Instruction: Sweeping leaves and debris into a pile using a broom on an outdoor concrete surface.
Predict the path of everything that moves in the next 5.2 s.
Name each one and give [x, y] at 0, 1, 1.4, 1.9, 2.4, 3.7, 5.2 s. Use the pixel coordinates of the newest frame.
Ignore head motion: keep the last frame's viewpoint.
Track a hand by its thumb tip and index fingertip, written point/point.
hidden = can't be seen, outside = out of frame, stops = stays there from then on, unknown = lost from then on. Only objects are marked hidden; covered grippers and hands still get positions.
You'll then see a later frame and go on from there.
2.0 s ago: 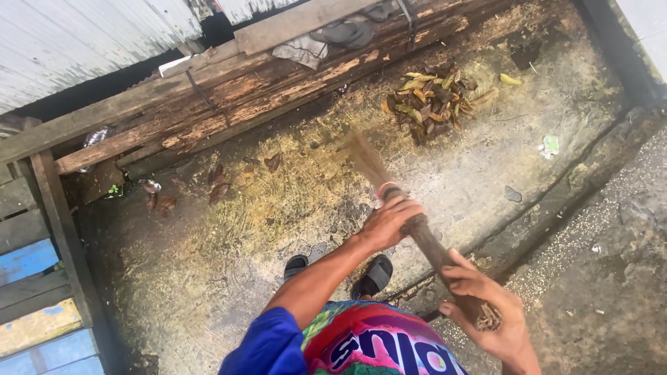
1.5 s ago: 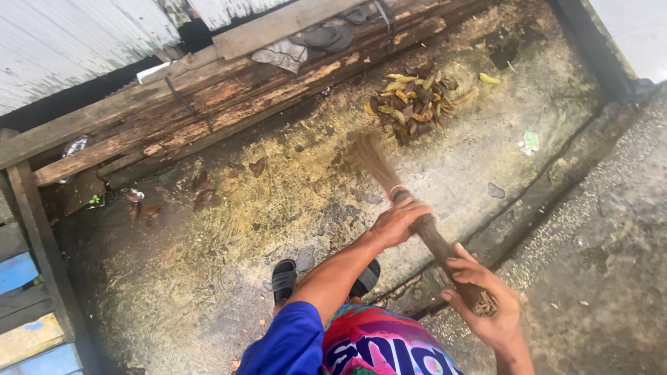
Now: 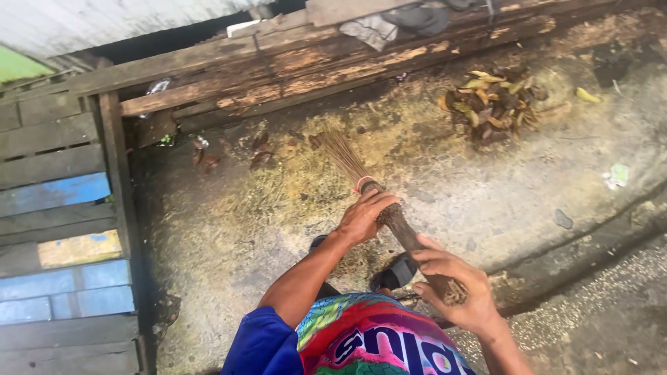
stick broom: [387, 210] [312, 218] [302, 216] [292, 211] [311, 205] [352, 217] [414, 202]
left hand: [384, 226]/[398, 198] [327, 224]/[337, 216] [321, 228]/[327, 224] [302, 220]/[321, 210] [318, 213]/[342, 203] [339, 222]/[375, 214] [396, 207]/[432, 202]
right hand: [414, 289]/[421, 273] [307, 300]/[313, 277] [308, 272]/[309, 253] [287, 287]/[288, 266] [310, 260]/[313, 246] [367, 291]/[375, 271] [440, 284]/[454, 260]

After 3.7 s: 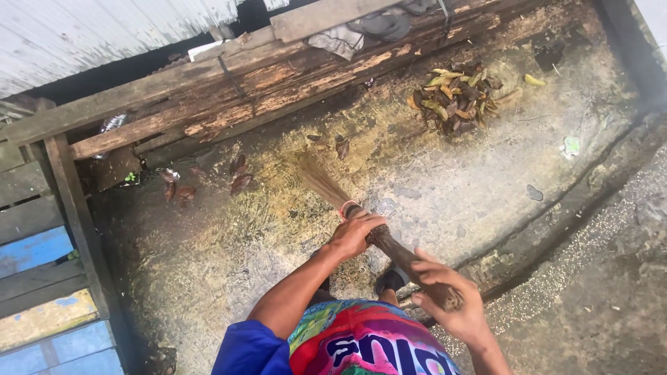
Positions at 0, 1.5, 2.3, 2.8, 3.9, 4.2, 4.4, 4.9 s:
stick broom: [372, 229] [431, 204] [425, 191] [404, 190] [578, 187] [572, 197] [553, 202] [596, 205]
left hand: [352, 235]/[387, 220] [405, 210]/[440, 200] [409, 206]/[442, 192] [395, 208]/[416, 203] [531, 193]/[571, 185] [523, 210]/[558, 196] [515, 215]/[541, 206] [547, 217]/[577, 203]
right hand: [414, 301]/[421, 280] [486, 280]/[496, 255] [462, 255]/[472, 234] [438, 248]/[446, 229] [659, 257]/outside outside [632, 259]/[647, 241] outside

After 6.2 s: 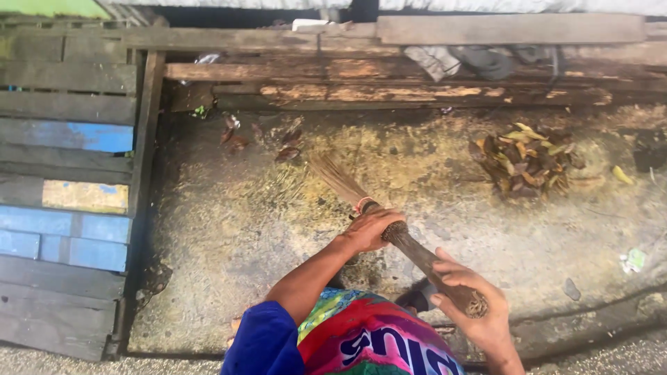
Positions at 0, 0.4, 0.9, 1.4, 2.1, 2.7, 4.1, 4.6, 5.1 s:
stick broom: [390, 227] [366, 228] [309, 243] [263, 271] [140, 176] [180, 178] [161, 168] [176, 170] [160, 184]
clump of dark brown leaves: [289, 145] [289, 145] [289, 145] [289, 145] [289, 145] [184, 108] [210, 118] stops
left hand: [390, 244]/[405, 217] [377, 244]/[392, 232] [327, 256]/[342, 241] [289, 273]/[301, 258] [171, 194]/[180, 176] [207, 198]/[223, 191] [180, 184]/[203, 174] [198, 189]/[212, 182] [181, 200]/[200, 194]
right hand: [434, 299]/[443, 284] [373, 309]/[382, 291] [316, 310]/[317, 292] outside/[238, 363] [105, 238]/[108, 213] [116, 237]/[125, 209] [118, 231]/[120, 208] [145, 219]/[147, 199] [111, 245]/[114, 221]

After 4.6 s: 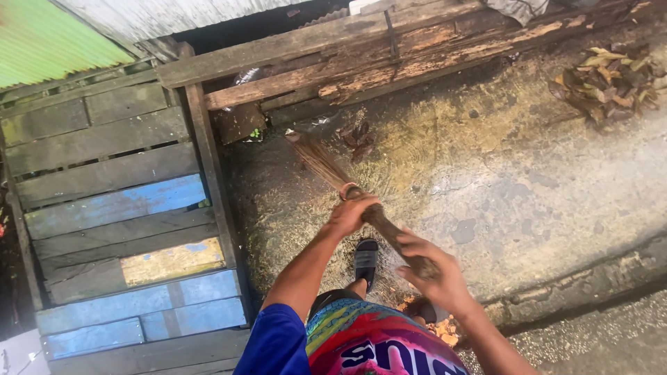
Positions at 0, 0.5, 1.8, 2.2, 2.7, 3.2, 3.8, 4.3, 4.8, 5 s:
stick broom: [366, 208] [375, 230] [447, 285] [436, 285] [321, 225] [342, 212] [300, 203] [368, 219] [309, 200] [309, 204]
clump of dark brown leaves: [357, 139] [357, 139] [396, 176] [378, 135] stops
left hand: [370, 220]/[383, 208] [362, 237]/[388, 225] [441, 265]/[452, 265] [406, 270]/[444, 266] [315, 228]/[338, 208] [333, 220]/[366, 213] [293, 211]/[326, 202] [357, 217]/[395, 216] [309, 208]/[338, 199] [310, 214]/[337, 205]
right hand: [400, 274]/[401, 253] [419, 317]/[425, 291] outside/[498, 364] outside [352, 306]/[356, 286] [356, 288]/[364, 265] [330, 267]/[333, 247] [383, 301]/[394, 283] [331, 276]/[337, 257] [322, 265]/[331, 247]

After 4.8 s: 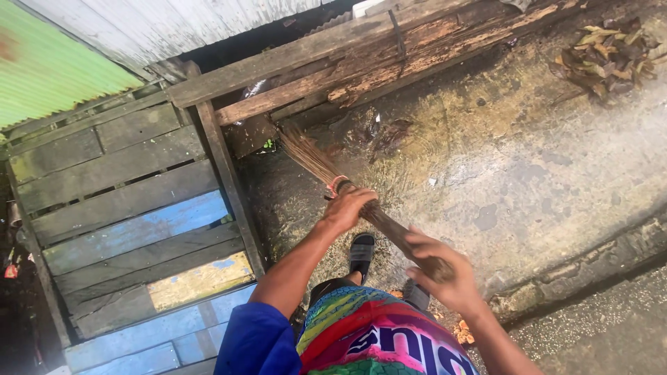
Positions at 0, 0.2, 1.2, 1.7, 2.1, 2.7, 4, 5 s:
stick broom: [361, 203] [357, 208] [375, 206] [424, 218] [360, 208] [419, 223] [442, 222] [417, 208]
left hand: [352, 212]/[380, 200] [350, 219]/[376, 206] [363, 213]/[390, 205] [401, 217]/[441, 215] [345, 211]/[374, 200] [404, 226]/[437, 221] [417, 235]/[441, 213] [405, 221]/[424, 202]
right hand: [408, 275]/[413, 255] [392, 265]/[400, 246] [405, 264]/[411, 245] [479, 311]/[491, 290] [411, 267]/[416, 247] [482, 318]/[492, 295] [516, 290]/[515, 272] [486, 255]/[484, 236]

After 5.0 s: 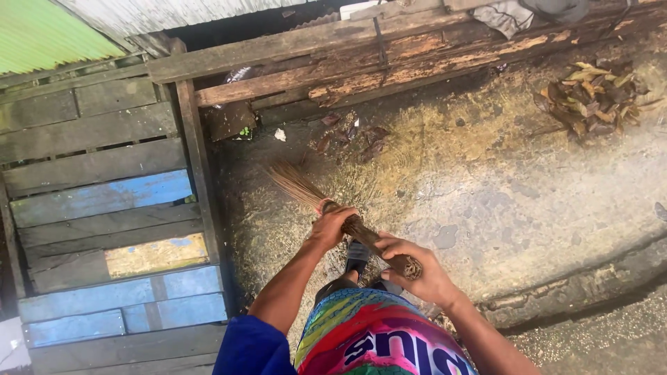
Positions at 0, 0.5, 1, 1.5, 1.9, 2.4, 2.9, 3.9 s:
stick broom: [343, 219] [434, 234] [481, 245] [521, 257] [576, 263] [499, 239] [558, 236] [549, 220]
clump of dark brown leaves: [371, 142] [371, 142] [388, 148] [409, 147] [409, 147] [409, 147] [419, 139] [455, 143]
left hand: [340, 229]/[361, 213] [424, 234]/[458, 230] [463, 241]/[495, 239] [484, 254]/[521, 245] [533, 259]/[576, 256] [465, 243]/[500, 233] [519, 237]/[562, 232] [512, 224]/[545, 208]
right hand: [386, 276]/[384, 256] [499, 325]/[507, 304] [550, 327]/[562, 308] [612, 350]/[627, 331] outside [583, 318]/[593, 300] outside [654, 288]/[666, 268]

